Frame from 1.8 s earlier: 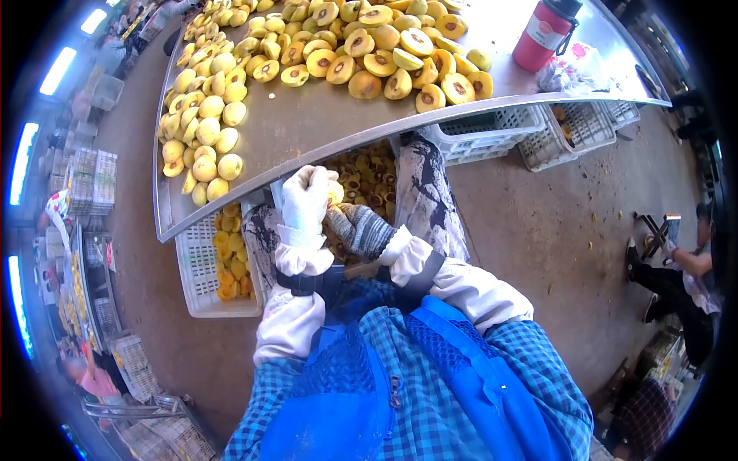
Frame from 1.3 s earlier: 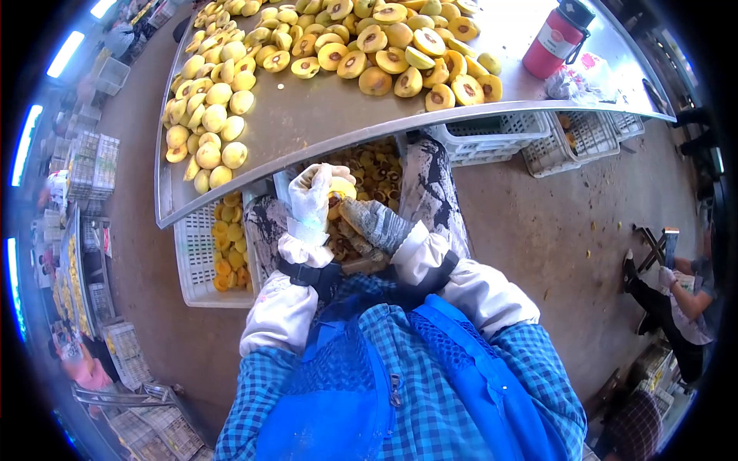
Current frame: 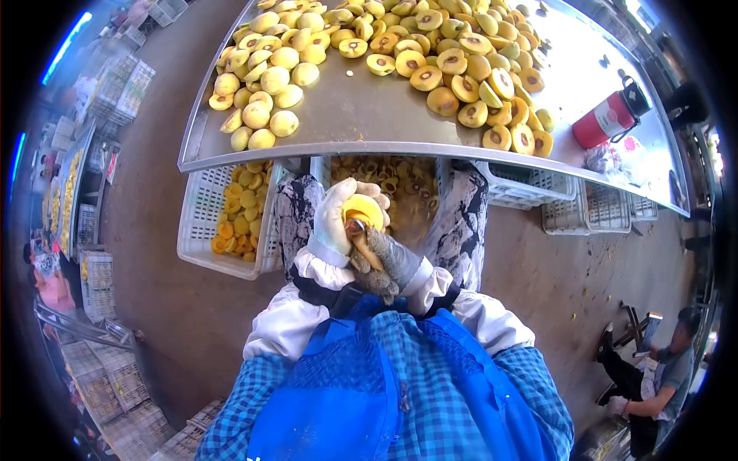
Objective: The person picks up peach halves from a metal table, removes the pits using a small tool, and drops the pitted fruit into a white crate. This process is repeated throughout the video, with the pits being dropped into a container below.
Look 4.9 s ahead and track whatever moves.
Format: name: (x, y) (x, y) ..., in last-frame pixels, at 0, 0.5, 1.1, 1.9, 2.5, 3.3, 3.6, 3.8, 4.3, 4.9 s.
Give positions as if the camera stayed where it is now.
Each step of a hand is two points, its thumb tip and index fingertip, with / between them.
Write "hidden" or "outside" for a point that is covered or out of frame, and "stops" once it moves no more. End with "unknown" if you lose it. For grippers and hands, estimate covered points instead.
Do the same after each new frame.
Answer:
small wooden-handled pitting tool: (362, 243) (365, 220) (367, 198) (350, 187) (364, 208) (350, 239) (354, 237) (355, 240) (364, 220) (364, 208)
yellow peach half: (362, 213) (246, 213) hidden hidden hidden hidden hidden hidden hidden hidden
yellow peach half: (284, 123) (284, 123) (294, 120) (344, 183) (357, 179) (350, 209) (346, 209) (354, 207) (274, 208) hidden
left hand: (344, 180)/(370, 191) (232, 192)/(232, 186) (300, 112)/(295, 110) (318, 159)/(337, 155) (338, 161)/(359, 166) (331, 170)/(360, 196) (330, 177)/(358, 192) (359, 197)/(364, 210) (253, 184)/(269, 188) (282, 84)/(277, 60)
right hand: (372, 231)/(357, 250) (377, 205)/(365, 217) (372, 205)/(366, 216) (357, 215)/(352, 188) (363, 228)/(352, 211) (364, 227)/(347, 255) (361, 225)/(346, 250) (348, 231)/(353, 257) (370, 231)/(361, 239) (364, 218)/(363, 220)

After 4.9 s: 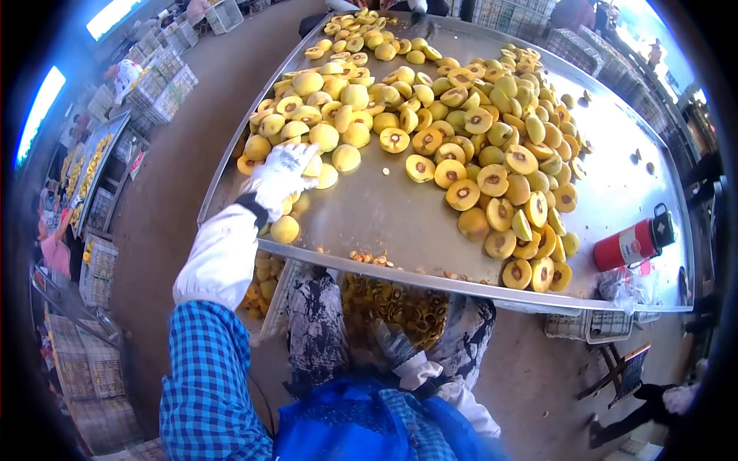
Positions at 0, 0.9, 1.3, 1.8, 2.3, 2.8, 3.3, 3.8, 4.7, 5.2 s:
small wooden-handled pitting tool: (375, 320) (378, 314) (379, 328) (387, 332) (393, 343) (384, 347) (382, 349) (346, 358) (373, 342) (386, 333)
yellow peach half: (307, 163) (370, 307) (373, 320) (380, 327) (385, 344) (387, 324) (380, 323) (352, 338) hidden hidden
yellow peach half: hidden hidden hidden hidden hidden hidden hidden hidden (367, 132) (355, 183)
yellow peach half: (346, 158) (346, 158) (346, 158) (346, 158) (346, 158) (346, 158) (346, 158) (346, 158) (368, 165) (384, 213)
left hand: (314, 179)/(313, 147) (349, 289)/(378, 283) (356, 299)/(381, 298) (372, 305)/(393, 313) (400, 335)/(405, 327) (378, 308)/(393, 310) (393, 324)/(392, 314) (324, 315)/(354, 321) (378, 141)/(371, 115) (344, 163)/(373, 175)
right hand: (373, 332)/(372, 330) (380, 334)/(377, 316) (383, 345)/(379, 332) (386, 343)/(378, 332) (392, 352)/(387, 351) (388, 348)/(373, 354) (379, 361)/(372, 352) (351, 371)/(347, 377) (397, 309)/(393, 311) (386, 341)/(382, 343)

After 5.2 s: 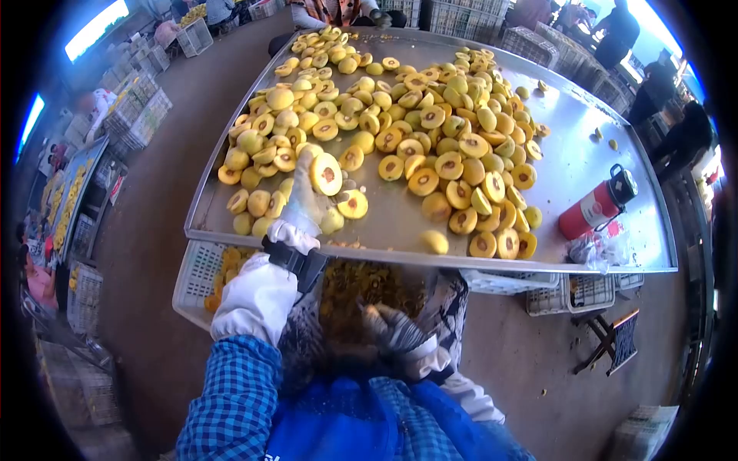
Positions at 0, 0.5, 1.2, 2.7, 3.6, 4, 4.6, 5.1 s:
small wooden-handled pitting tool: (366, 309) (356, 285) (358, 302) (360, 313) (348, 289) (350, 290) (361, 305) (361, 311)
yellow peach half: (325, 174) (334, 273) (351, 299) hidden hidden hidden hidden hidden
yellow peach half: (331, 219) (331, 219) (331, 219) (335, 213) (340, 277) (347, 285) (345, 296) (350, 304)
left hand: (314, 156)/(340, 166) (309, 250)/(345, 248) (344, 266)/(362, 273) (346, 225)/(333, 202) (320, 261)/(337, 256) (333, 265)/(347, 268) (324, 275)/(353, 276) (337, 283)/(360, 291)
right hand: (366, 315)/(363, 320) (358, 300)/(360, 297) (357, 316)/(351, 307) (362, 318)/(356, 319) (347, 313)/(345, 297) (354, 310)/(351, 297) (361, 313)/(371, 314) (360, 318)/(371, 317)

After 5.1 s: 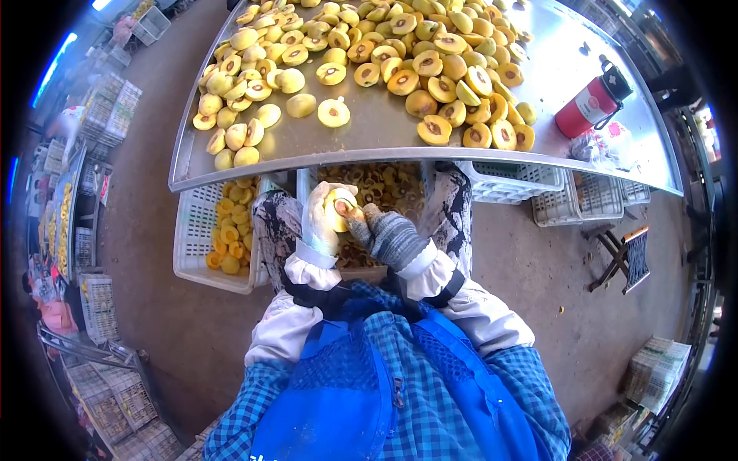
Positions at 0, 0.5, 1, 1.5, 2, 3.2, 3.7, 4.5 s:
small wooden-handled pitting tool: (353, 213) (360, 231) (347, 233) (353, 230) (375, 187) (351, 221) (363, 216) (346, 194)
yellow peach half: (340, 209) (358, 216) (340, 210) hidden hidden hidden hidden hidden
yellow peach half: (333, 113) (333, 113) (333, 113) (333, 113) (332, 134) (344, 195) hidden hidden
yellow peach half: (301, 105) (301, 105) (301, 105) (301, 105) (301, 105) (301, 105) (301, 105) (294, 171)
left hand: (321, 185)/(348, 191) (356, 191)/(368, 202) (312, 175)/(342, 186) (295, 119)/(279, 99) (333, 118)/(338, 112) (311, 161)/(351, 176) (278, 119)/(264, 95) (254, 153)/(298, 150)
right hand: (352, 220)/(366, 220) (363, 235)/(354, 244) (349, 240)/(349, 261) (354, 242)/(354, 240) (373, 196)/(369, 199) (345, 206)/(338, 233) (366, 211)/(365, 216) (344, 205)/(341, 198)

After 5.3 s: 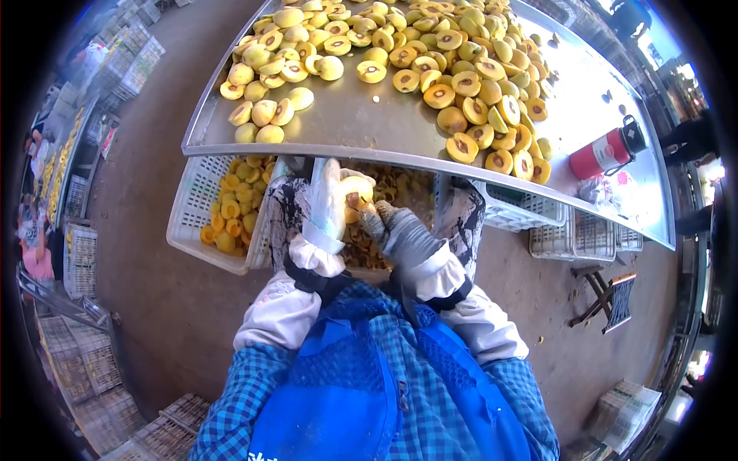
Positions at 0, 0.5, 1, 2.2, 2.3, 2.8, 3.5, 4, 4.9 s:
small wooden-handled pitting tool: (364, 207) (367, 213) (375, 237) hidden hidden hidden (353, 206) (379, 195) (391, 219)
yellow peach half: (355, 196) (364, 197) (368, 213) hidden hidden hidden hidden hidden hidden
yellow peach half: (283, 112) (283, 112) (283, 112) (294, 97) (313, 106) (366, 185) (332, 198) (353, 211) (373, 207)
left hand: (332, 159)/(364, 182) (355, 174)/(374, 180) (354, 184)/(382, 195) (292, 117)/(287, 104) (309, 122)/(303, 94) (369, 216)/(344, 165) (295, 181)/(327, 172) (333, 189)/(354, 183) (355, 192)/(359, 191)
right hand: (365, 216)/(365, 219) (368, 220)/(356, 233) (379, 235)/(371, 247) (369, 233)/(378, 230) (372, 221)/(376, 205) (340, 207)/(339, 189) (358, 224)/(371, 220) (364, 210)/(374, 195) (375, 215)/(377, 217)

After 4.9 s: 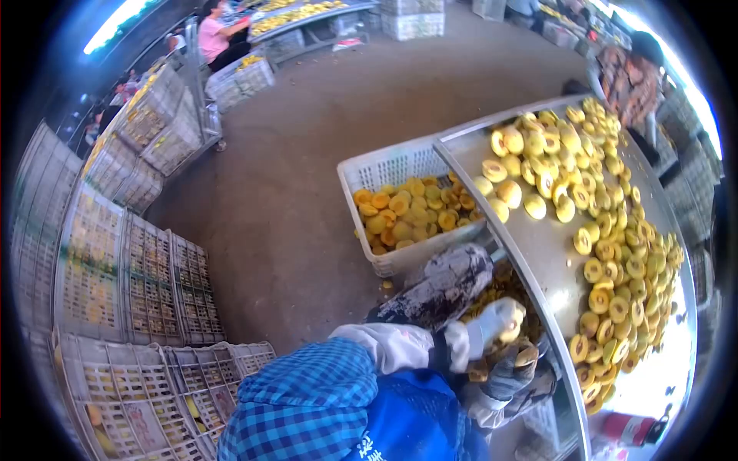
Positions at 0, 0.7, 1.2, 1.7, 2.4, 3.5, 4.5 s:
small wooden-handled pitting tool: (525, 355) (508, 335) (501, 338) (507, 338) (511, 346) (504, 329) (519, 313)
yellow peach half: hidden hidden hidden hidden hidden (548, 211) (531, 312)
left hand: (516, 314)/(519, 316) (512, 297)/(521, 312) (514, 299)/(519, 321) (536, 303)/(531, 326) (535, 311)/(533, 331) (546, 225)/(553, 205) (539, 293)/(541, 295)
right hand: (521, 344)/(518, 345) (500, 341)/(505, 348) (488, 348)/(498, 352) (497, 343)/(503, 350) (498, 353)/(507, 340) (505, 335)/(494, 336) (496, 336)/(516, 317)

